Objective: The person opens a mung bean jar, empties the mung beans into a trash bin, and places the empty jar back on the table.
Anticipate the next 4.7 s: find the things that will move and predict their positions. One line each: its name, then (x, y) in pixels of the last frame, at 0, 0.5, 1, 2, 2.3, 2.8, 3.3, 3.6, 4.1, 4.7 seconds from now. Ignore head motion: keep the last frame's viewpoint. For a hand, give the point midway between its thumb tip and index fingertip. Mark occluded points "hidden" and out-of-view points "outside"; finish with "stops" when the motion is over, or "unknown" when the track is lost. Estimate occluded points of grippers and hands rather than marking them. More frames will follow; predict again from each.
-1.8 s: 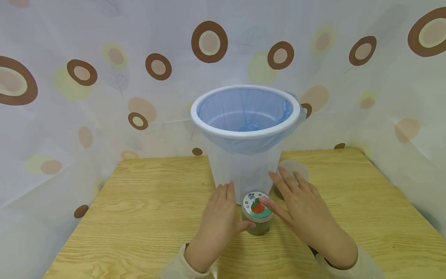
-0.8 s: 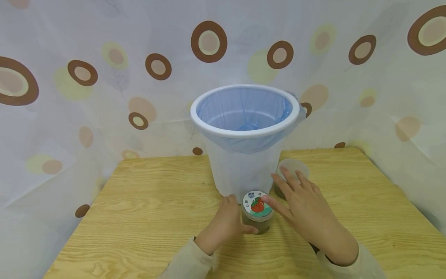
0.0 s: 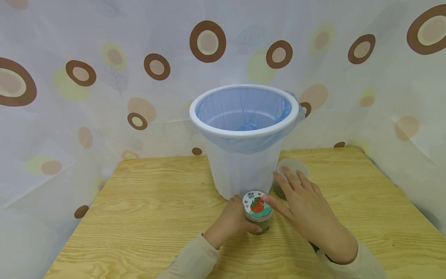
clear plastic mung bean jar: (257, 219) (257, 220) (257, 219) (258, 219) (258, 218) (258, 214) (255, 211) (254, 204) (255, 196) (255, 191)
round jar lid with persimmon sticker: (257, 205) (257, 205) (257, 204) (261, 206) (261, 206) (262, 202) (259, 198) (259, 192) (261, 184) (261, 181)
left hand: (255, 212) (255, 210) (256, 208) (261, 210) (260, 211) (261, 210) (258, 208) (257, 201) (258, 193) (259, 190)
right hand: (273, 184) (273, 184) (272, 184) (273, 187) (273, 187) (274, 186) (271, 180) (268, 175) (267, 173) (263, 174)

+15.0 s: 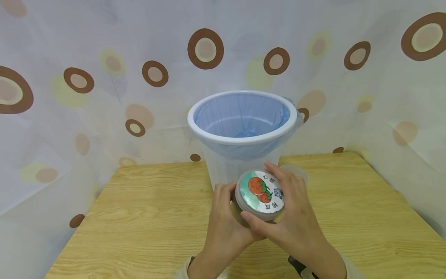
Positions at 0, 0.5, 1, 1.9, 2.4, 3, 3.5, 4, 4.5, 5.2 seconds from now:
clear plastic mung bean jar: (254, 204) (253, 205) (254, 204) (252, 202) (252, 202) (247, 200) (243, 195) (236, 190) (235, 189) (233, 188)
round jar lid with persimmon sticker: (261, 194) (261, 194) (261, 193) (261, 192) (261, 191) (274, 181) (283, 180) (289, 184) (267, 206) (259, 221)
left hand: (260, 202) (263, 202) (260, 202) (260, 200) (261, 199) (257, 198) (251, 194) (244, 189) stops
right hand: (258, 187) (260, 190) (262, 187) (260, 187) (262, 188) (274, 181) (286, 175) (288, 182) (266, 201) (261, 217)

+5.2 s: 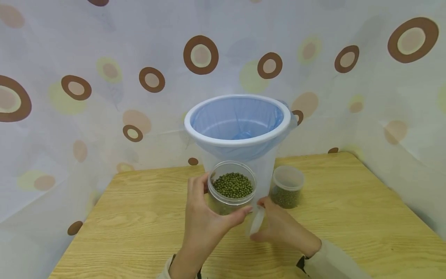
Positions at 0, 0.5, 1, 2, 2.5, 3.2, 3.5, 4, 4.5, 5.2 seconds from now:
round jar lid with persimmon sticker: (257, 221) (257, 224) (259, 229) stops
right hand: (258, 217) (258, 216) (260, 220) (263, 225) (262, 225) (266, 219) (267, 214) (272, 185) (282, 166) (294, 140)

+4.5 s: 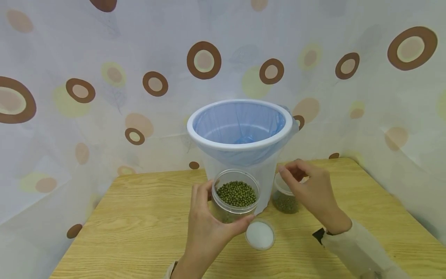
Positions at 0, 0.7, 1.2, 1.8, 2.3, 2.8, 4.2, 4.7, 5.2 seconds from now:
clear plastic mung bean jar: (235, 198) (235, 197) (237, 197) (237, 196) (237, 196) (237, 194) (175, 120) (181, 96) (192, 93)
left hand: (242, 196) (242, 197) (244, 196) (244, 196) (244, 196) (244, 194) (188, 119) (190, 100) (199, 98)
right hand: (284, 170) (296, 144) (296, 118) (288, 109) (287, 112) stops

